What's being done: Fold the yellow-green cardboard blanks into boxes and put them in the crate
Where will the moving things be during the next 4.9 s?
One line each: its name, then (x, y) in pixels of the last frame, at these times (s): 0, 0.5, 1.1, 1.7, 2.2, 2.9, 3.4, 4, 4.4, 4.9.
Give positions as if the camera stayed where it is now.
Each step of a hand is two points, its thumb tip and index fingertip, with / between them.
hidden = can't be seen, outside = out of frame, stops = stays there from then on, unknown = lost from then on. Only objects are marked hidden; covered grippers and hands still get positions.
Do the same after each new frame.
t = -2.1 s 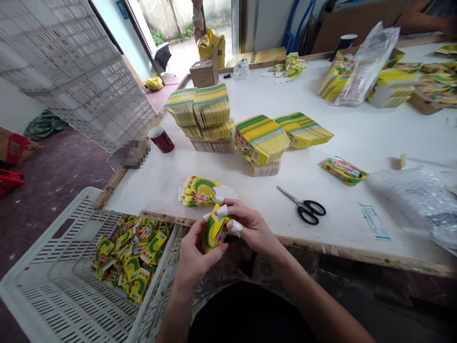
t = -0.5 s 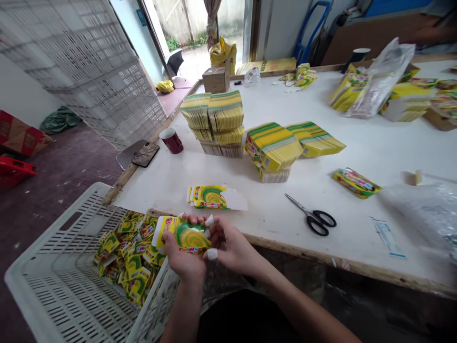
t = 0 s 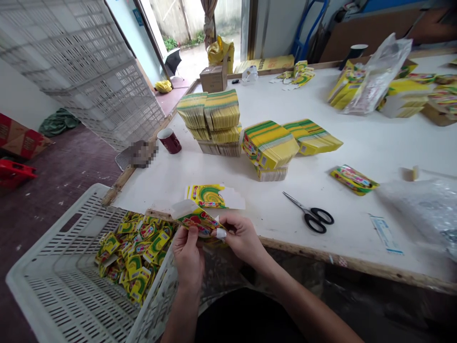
yellow-green cardboard box: (198, 222) (207, 228) (213, 235) (219, 234) (217, 238) (215, 230) (205, 225) hidden hidden hidden
yellow-green cardboard box: (211, 195) (211, 195) (211, 195) (211, 195) (211, 195) (211, 195) (211, 195) (207, 197) (207, 196) (194, 222)
left hand: (195, 223)/(194, 219) (222, 243)/(211, 216) (226, 246)/(203, 219) (229, 244)/(212, 224) (225, 240)/(214, 217) (221, 241)/(211, 219) (205, 232)/(190, 216) (185, 222)/(175, 215) (196, 222)/(189, 212) (189, 222)/(196, 208)
right hand: (214, 228)/(216, 229) (220, 237)/(206, 235) (226, 215)/(227, 224) (221, 227)/(217, 219) (225, 238)/(208, 221) (228, 240)/(219, 232) (221, 221)/(217, 199) (227, 204)/(219, 194) (224, 208)/(219, 200) (216, 227)/(215, 214)

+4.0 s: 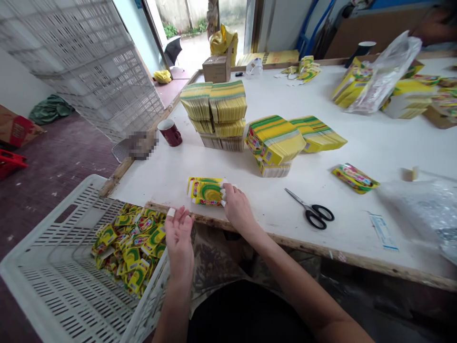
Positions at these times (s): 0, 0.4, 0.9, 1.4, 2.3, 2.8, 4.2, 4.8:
yellow-green cardboard box: (210, 191) (210, 189) (199, 215) (194, 221) (212, 211) (228, 224) stops
left hand: (187, 216)/(176, 208) (198, 215)/(190, 206) (192, 215)/(199, 202) (166, 225)/(200, 207) (215, 234)/(181, 197) (235, 233)/(215, 210) (231, 228)/(215, 209) (237, 234)/(213, 207)
right hand: (229, 199)/(221, 189) (226, 203)/(220, 194) (218, 221)/(217, 208) (206, 240)/(209, 229) (235, 212)/(227, 216) (236, 209)/(235, 196) (234, 222)/(228, 215) (237, 226)/(237, 226)

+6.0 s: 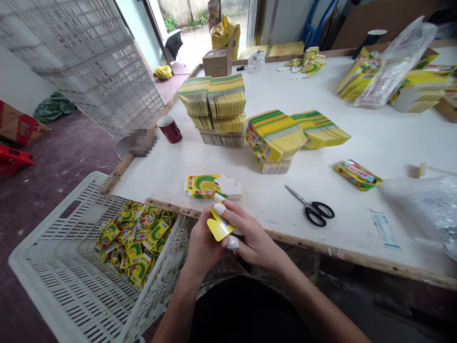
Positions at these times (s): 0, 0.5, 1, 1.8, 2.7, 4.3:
yellow-green cardboard box: (221, 226) (222, 223) (222, 225) (220, 223) (222, 223) (230, 228)
left hand: (231, 230)/(221, 211) (232, 232)/(212, 205) (235, 233)/(221, 208) stops
right hand: (223, 244)/(213, 206) (228, 227)/(216, 205) (225, 230)/(214, 208) (219, 238)/(212, 218) (219, 237)/(216, 224) (230, 212)/(228, 205)

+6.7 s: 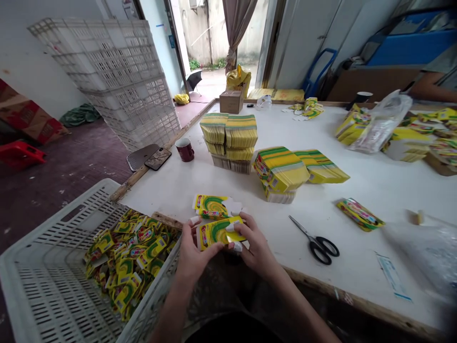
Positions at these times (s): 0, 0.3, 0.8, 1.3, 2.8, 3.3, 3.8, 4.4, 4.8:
yellow-green cardboard box: (214, 204) (214, 204) (214, 204) (213, 205) hidden (210, 228) (219, 235) (225, 245) (222, 241)
right hand: (230, 242)/(230, 232) (229, 248)/(227, 243) (224, 249)/(227, 220) (230, 217)/(223, 207) unknown

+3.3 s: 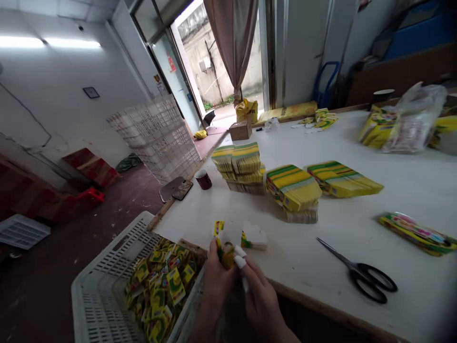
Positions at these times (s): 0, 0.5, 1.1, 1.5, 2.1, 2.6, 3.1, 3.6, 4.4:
yellow-green cardboard box: (226, 252) (237, 260) (243, 271) (240, 267) (235, 261) (214, 251) hidden hidden hidden
yellow-green cardboard box: (241, 235) (241, 235) (241, 235) (241, 235) (241, 235) (241, 235) (229, 230) (201, 258) (223, 250)
left hand: (241, 257)/(223, 238) (247, 268)/(225, 240) (252, 281)/(238, 256) (245, 280)/(232, 246) (240, 275)/(230, 251) (216, 260)/(201, 246) (218, 260)/(206, 246) (183, 257)/(204, 252) (208, 265)/(192, 239)
right hand: (249, 279)/(238, 260) (244, 242)/(233, 246) (240, 254)/(235, 244) (246, 269)/(232, 247) (244, 275)/(238, 262) (243, 257)/(244, 232) (245, 242)/(237, 230) (217, 292)/(216, 258) (245, 256)/(232, 253)

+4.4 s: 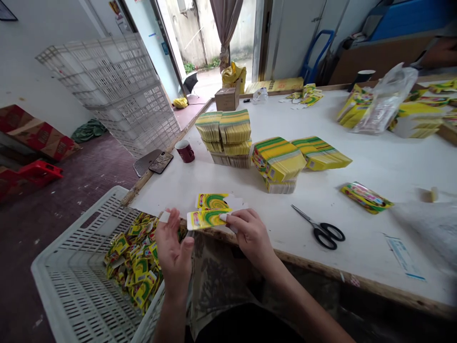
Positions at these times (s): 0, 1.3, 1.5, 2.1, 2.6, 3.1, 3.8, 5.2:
yellow-green cardboard box: (211, 219) (220, 232) (218, 233) (220, 235) (225, 236) (224, 236) (226, 237) (231, 240)
left hand: (194, 234)/(175, 211) (226, 236)/(211, 217) (225, 236)/(209, 217) (226, 237)/(211, 219) (230, 238)/(215, 215) (233, 239)/(215, 215) (231, 242)/(217, 216) (236, 247)/(228, 220)
right hand: (230, 224)/(218, 221) (230, 222)/(218, 221) (230, 226)/(214, 226) (230, 232)/(219, 223) (222, 224)/(217, 216) (236, 232)/(219, 225) (223, 237)/(220, 229) (227, 228)/(222, 215)

